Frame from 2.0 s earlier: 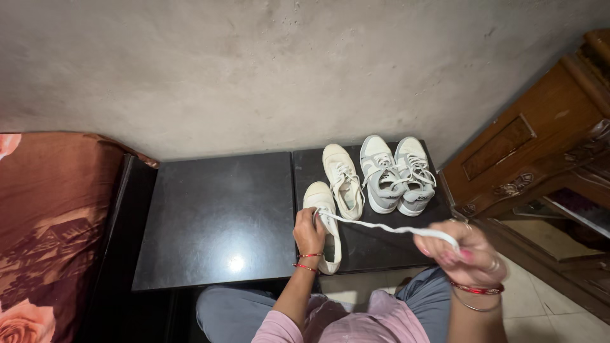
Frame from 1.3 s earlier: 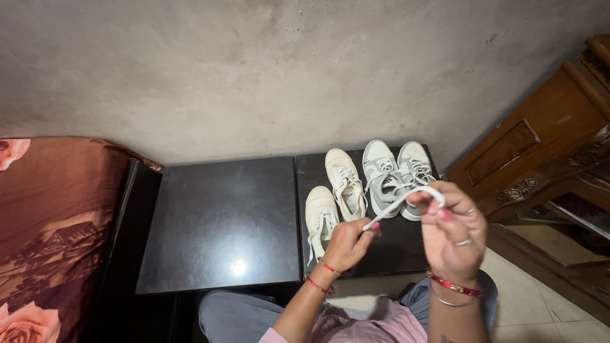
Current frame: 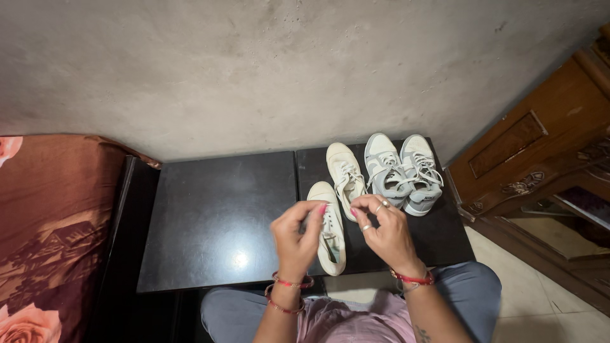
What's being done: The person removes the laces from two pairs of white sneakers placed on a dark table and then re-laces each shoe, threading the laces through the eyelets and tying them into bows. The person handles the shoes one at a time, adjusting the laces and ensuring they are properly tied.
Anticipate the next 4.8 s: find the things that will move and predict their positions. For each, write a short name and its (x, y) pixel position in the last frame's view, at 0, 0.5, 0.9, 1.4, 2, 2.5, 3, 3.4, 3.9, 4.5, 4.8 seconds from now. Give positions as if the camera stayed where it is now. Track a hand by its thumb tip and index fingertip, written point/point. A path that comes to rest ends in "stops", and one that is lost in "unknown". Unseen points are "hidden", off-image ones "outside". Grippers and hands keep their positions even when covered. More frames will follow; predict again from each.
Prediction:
white shoelace: (330, 213) (315, 226) (322, 222) (327, 220) (328, 222) (326, 222) (363, 200) (365, 210) (320, 218) (317, 223) (316, 223)
left hand: (321, 206)/(323, 203) (295, 215)/(295, 210) (332, 209)/(330, 211) (328, 217)/(325, 217) (326, 219)/(326, 219) (326, 225)/(323, 217) (325, 238)/(303, 217) (321, 227)/(311, 215) (317, 227)/(311, 223) stops
right hand: (356, 211)/(357, 205) (326, 236)/(329, 217) (341, 221)/(337, 213) (339, 218)/(334, 211) (333, 217)/(328, 210) (333, 214)/(333, 215) (443, 167)/(442, 166) (446, 168)/(445, 166) (325, 207)/(326, 205) (316, 215)/(315, 213) (319, 217)/(316, 217)

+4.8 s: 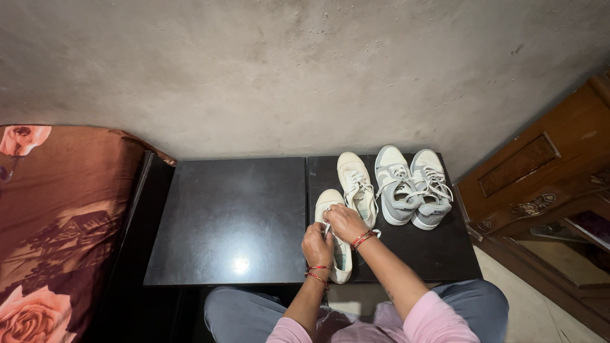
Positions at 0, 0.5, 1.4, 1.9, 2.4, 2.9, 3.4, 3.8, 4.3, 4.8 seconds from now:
white shoelace: (327, 227) (325, 228) (329, 224) (342, 226) (366, 239) (365, 226) (360, 221) (369, 221) (332, 212) (338, 223)
left hand: (329, 233)/(323, 229) (329, 231)/(323, 226) (325, 229)/(325, 224) (323, 229)/(323, 224) (327, 228)/(326, 219) (318, 207)/(318, 206) (293, 199)/(292, 194) (364, 222)/(368, 230) (325, 203)/(327, 202) (335, 223)/(330, 225)
right hand: (330, 221)/(327, 221) (327, 225)/(322, 218) (329, 224)/(330, 223) (353, 268)/(356, 269) (436, 273)/(428, 276) (457, 234)/(451, 237) (453, 231)/(444, 234) (397, 223)/(390, 228) (336, 242)/(342, 222) (348, 229)/(347, 223)

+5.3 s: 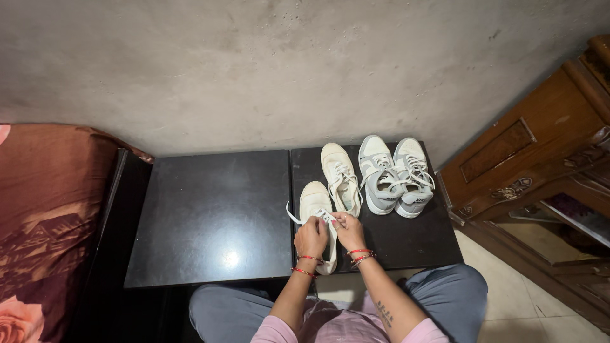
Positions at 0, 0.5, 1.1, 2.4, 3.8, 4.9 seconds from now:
white shoelace: (323, 215) (324, 216) (324, 216) (317, 214) (315, 217) (335, 228)
right hand: (333, 222)/(331, 216) (333, 221)/(331, 216) (332, 218)/(331, 217) (323, 211)/(323, 208) (320, 227)/(320, 220) (370, 244)/(371, 247)

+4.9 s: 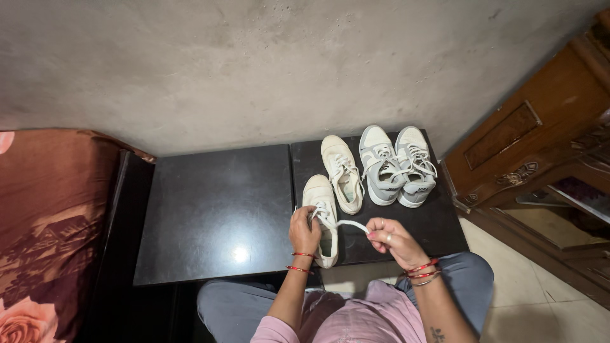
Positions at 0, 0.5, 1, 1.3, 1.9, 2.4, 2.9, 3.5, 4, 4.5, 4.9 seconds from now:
white shoelace: (336, 221) (345, 208) (329, 208) (330, 208) (327, 208) (327, 208) (327, 209) (341, 204) (318, 210) stops
left hand: (314, 218)/(313, 209) (347, 204)/(344, 204) (328, 193)/(332, 191) (325, 197)/(328, 195) (327, 209)/(324, 209) (325, 207)/(323, 208) (326, 209)/(324, 209) (317, 222)/(308, 203) (311, 222)/(305, 205) (309, 223)/(306, 202) (314, 228)/(314, 210)
right hand: (372, 236)/(373, 239) (354, 211)/(348, 213) (327, 227)/(335, 213) (331, 220)/(333, 212) (336, 215)/(335, 212) (334, 216)/(333, 212) (333, 212)/(332, 212) (387, 182)/(387, 180) (322, 219)/(325, 204) (332, 220)/(333, 208) (323, 206)/(321, 202)

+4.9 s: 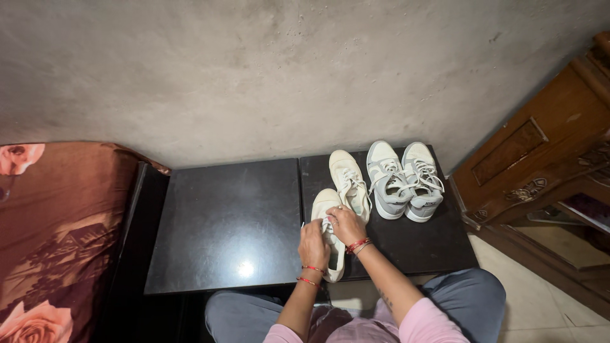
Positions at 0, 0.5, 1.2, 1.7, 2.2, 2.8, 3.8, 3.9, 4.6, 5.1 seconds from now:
right hand: (330, 217)/(328, 213) (327, 213)/(330, 217) (329, 233)/(335, 209) (344, 231)/(345, 217) (330, 215)/(328, 213) (331, 212)/(330, 217) (326, 216)/(327, 214) (330, 211)/(332, 205) (327, 209)/(325, 208) (324, 212)/(327, 215)

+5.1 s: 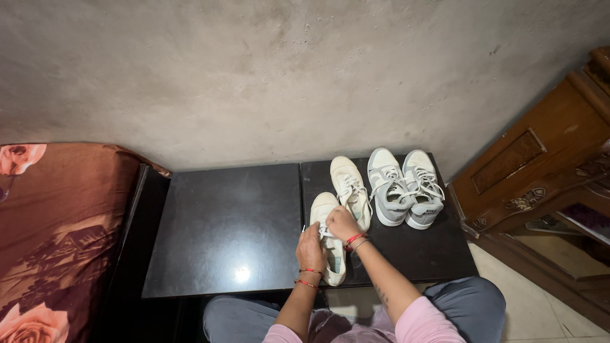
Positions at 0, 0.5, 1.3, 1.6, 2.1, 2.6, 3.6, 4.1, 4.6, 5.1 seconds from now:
white shoelace: (326, 230) (331, 226) (329, 226) (329, 227) (330, 226) (331, 226) (324, 219) (326, 219) (328, 220) (328, 214)
left hand: (319, 243)/(317, 222) (321, 240)/(318, 222) (321, 239)/(319, 223) (321, 240)/(320, 223) (321, 240)/(320, 223) (321, 242)/(318, 228) (318, 236)/(310, 212) (321, 239)/(315, 221) (294, 212)/(297, 213) (305, 202)/(306, 196)
right hand: (327, 217)/(330, 221) (340, 216)/(345, 210) (337, 224)/(338, 216) (337, 245)/(342, 224) (343, 236)/(344, 213) (341, 240)/(344, 217) (336, 241)/(331, 230) (338, 226)/(340, 222) (350, 231)/(348, 224) (356, 201)/(350, 195)

